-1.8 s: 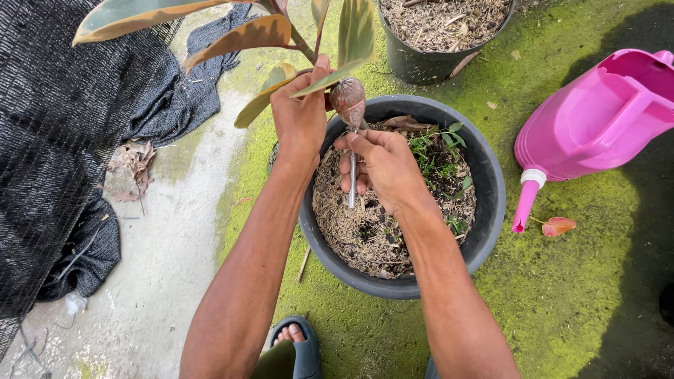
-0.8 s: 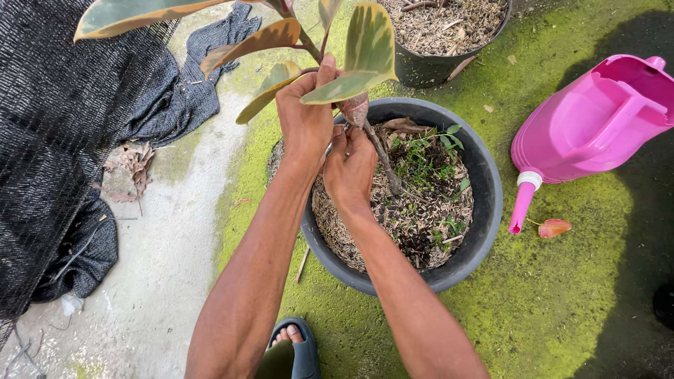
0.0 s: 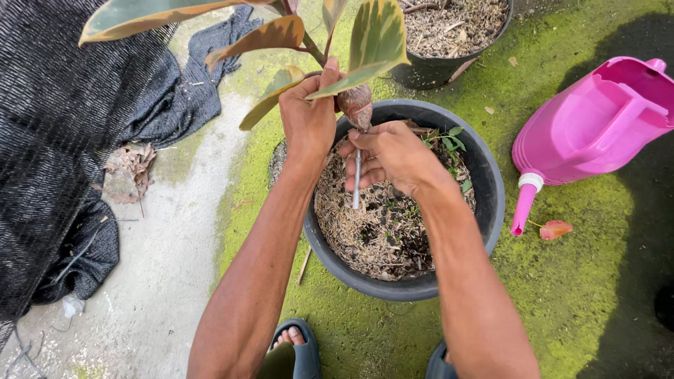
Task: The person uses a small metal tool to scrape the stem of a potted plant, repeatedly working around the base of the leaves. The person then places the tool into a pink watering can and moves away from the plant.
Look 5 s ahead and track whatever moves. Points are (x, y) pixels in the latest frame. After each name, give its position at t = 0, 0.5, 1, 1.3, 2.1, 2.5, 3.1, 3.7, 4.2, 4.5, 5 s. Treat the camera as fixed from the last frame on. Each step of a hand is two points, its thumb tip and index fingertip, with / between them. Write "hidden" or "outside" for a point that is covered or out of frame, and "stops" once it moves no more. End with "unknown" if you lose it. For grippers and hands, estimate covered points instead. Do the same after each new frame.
small silver craft knife: (357, 174) (332, 155) (340, 125) (331, 171) (393, 155) (403, 134) (404, 118) (403, 112) (410, 106) (411, 106) (410, 82)
right hand: (353, 135)/(348, 154) (339, 126)/(327, 142) (339, 120)/(331, 135) (343, 132)/(325, 145) (387, 154)/(385, 151) (392, 136)/(390, 122) (397, 122)/(392, 112) (390, 119)/(388, 111) (386, 120)/(391, 120) (384, 119)/(386, 113) (381, 105)/(380, 96)

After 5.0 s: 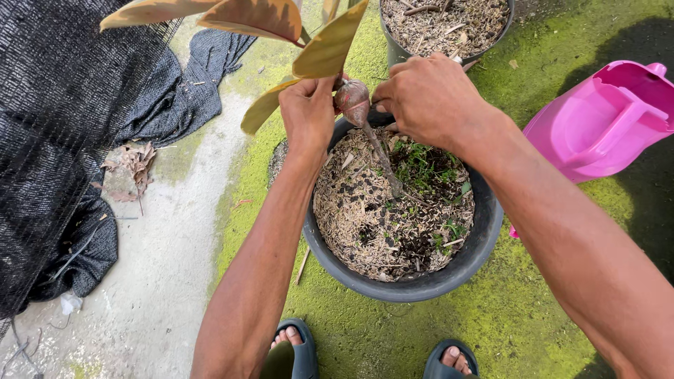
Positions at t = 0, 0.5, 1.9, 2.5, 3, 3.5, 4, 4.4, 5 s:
small silver craft knife: (413, 86) (419, 104) (367, 181) (368, 161) (333, 167) (333, 151) (370, 173) stops
variegated rubber plant with wrapped root ball: (332, 73) (332, 69) (334, 75) (333, 73) (333, 75) (333, 76) (343, 74) (361, 68) (352, 74)
left hand: (332, 66)/(343, 79) (333, 67)/(346, 78) (334, 69)/(348, 84) (334, 69)/(347, 84) (335, 70)/(346, 84) (333, 70)/(345, 82) (342, 72)/(354, 85) (361, 57)/(360, 91) (353, 68)/(361, 82)
right hand: (383, 109)/(382, 99) (421, 113)/(426, 116) (365, 142)/(355, 151) (364, 125)/(357, 135) (351, 134)/(341, 140) (344, 133)/(329, 137) (386, 148)/(368, 157) (385, 152)/(371, 162) (385, 155)/(372, 162)

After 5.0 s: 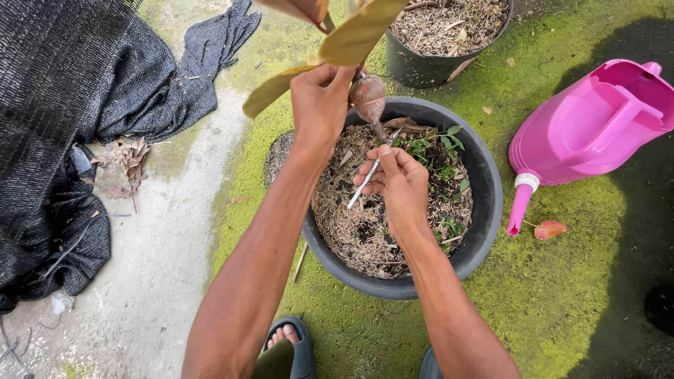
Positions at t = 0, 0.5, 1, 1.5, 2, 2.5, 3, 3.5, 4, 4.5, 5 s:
small silver craft knife: (372, 171) (374, 174) (368, 176) (362, 183) (368, 183) (369, 183) (362, 178) (357, 175) (358, 175) (358, 170) (343, 177)
variegated rubber plant with wrapped root ball: (352, 65) (340, 74) (337, 74) (343, 70) (373, 61) (382, 55) (367, 63) (346, 68) (343, 70) (340, 70) (338, 74)
left hand: (353, 60)/(361, 74) (340, 72)/(353, 78) (333, 74)/(350, 82) (342, 66)/(357, 78) (375, 53)/(375, 73) (390, 47)/(383, 76) (367, 56)/(369, 79) (345, 63)/(359, 77) (340, 70)/(357, 76) (341, 68)/(355, 77) (334, 69)/(349, 80)
right hand: (385, 148)/(371, 156) (385, 151)/(370, 160) (378, 152)/(363, 161) (372, 151)/(356, 164) (378, 151)/(362, 163) (380, 151)/(363, 162) (374, 146)/(356, 155) (367, 141)/(348, 152) (366, 141)/(350, 152) (361, 135)/(351, 147) (354, 143)/(340, 154)

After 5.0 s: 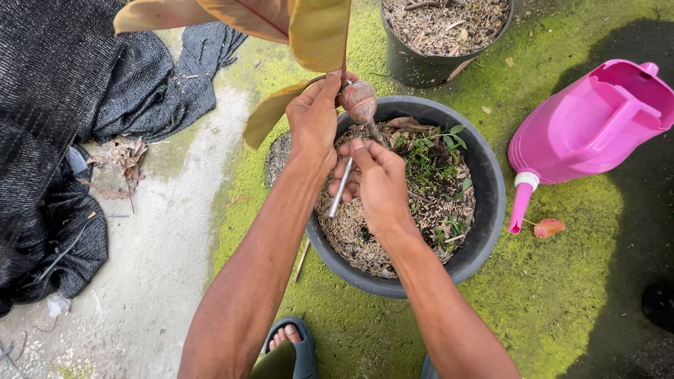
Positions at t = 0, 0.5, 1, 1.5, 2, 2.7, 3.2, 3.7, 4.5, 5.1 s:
small silver craft knife: (345, 177) (354, 177) (364, 176) (345, 174) (350, 171) (346, 175) (358, 175) (375, 179) (388, 164) (348, 174)
left hand: (335, 68)/(351, 79) (332, 72)/(349, 81) stops
right hand: (356, 143)/(342, 154) (363, 141)/(348, 154) (365, 139)/(353, 153) (355, 137)/(341, 150) (355, 135)/(344, 151) (355, 142)/(341, 155) (359, 141)/(347, 157) (371, 143)/(358, 163) (374, 133)/(365, 154) (353, 138)/(342, 157)

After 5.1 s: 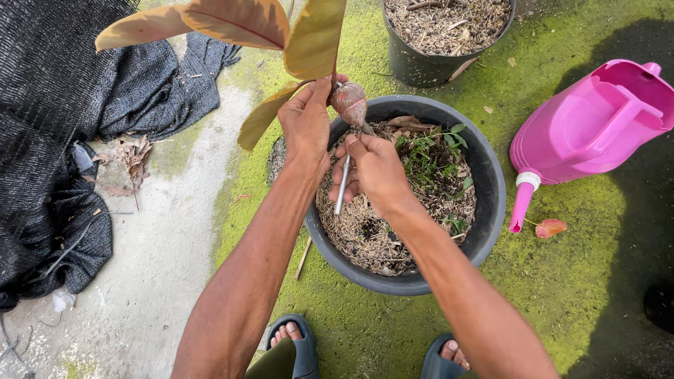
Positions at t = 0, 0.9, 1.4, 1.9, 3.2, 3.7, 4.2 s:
small silver craft knife: (345, 174) (335, 164) (335, 167) (345, 172) (339, 169) (365, 180) (388, 175)
variegated rubber plant with wrapped root ball: (329, 77) (332, 76) (332, 74) (332, 74) (337, 75) (335, 74) (365, 63)
left hand: (327, 75)/(343, 80) (332, 73)/(345, 75) (334, 72)/(346, 73) (335, 70)/(348, 73) (338, 72)/(348, 71) (331, 73)/(348, 77) (368, 59)/(378, 73)
right hand: (351, 138)/(340, 156) (344, 129)/(331, 148) (347, 130)/(333, 151) (352, 134)/(341, 158) (350, 131)/(337, 153) (372, 144)/(361, 168) (399, 140)/(384, 161)

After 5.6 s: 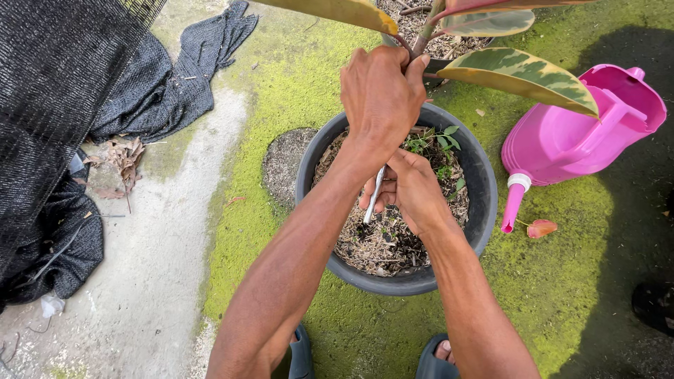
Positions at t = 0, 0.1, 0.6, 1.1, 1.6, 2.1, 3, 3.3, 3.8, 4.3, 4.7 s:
small silver craft knife: (378, 183) (378, 183) (377, 184) (379, 182) (380, 181) (374, 181) (373, 182) (370, 183) (361, 186) (371, 180) (393, 170)
variegated rubber plant with wrapped root ball: (413, 58) (416, 57) (415, 59) (364, 71) (335, 77) (308, 81) (292, 86) (286, 90) (279, 98) (290, 94) (304, 89)
left hand: (426, 60)/(405, 80) (427, 61)/(409, 81) (426, 61)/(410, 77) (372, 70)/(379, 75) (342, 84)/(349, 86) (324, 91)/(334, 84) (325, 99)/(331, 95) (321, 103)/(326, 99) (315, 107)/(323, 105) (325, 107)/(334, 103) (334, 108)/(342, 102)
right hand: (388, 147)/(368, 169) (386, 149)/(368, 169) (383, 154)/(368, 172) (388, 145)/(372, 168) (390, 145)/(375, 167) (381, 149)/(363, 167) (380, 152)/(361, 168) (374, 153)/(356, 169) (363, 151)/(346, 169) (378, 149)/(360, 165) (403, 144)/(383, 158)

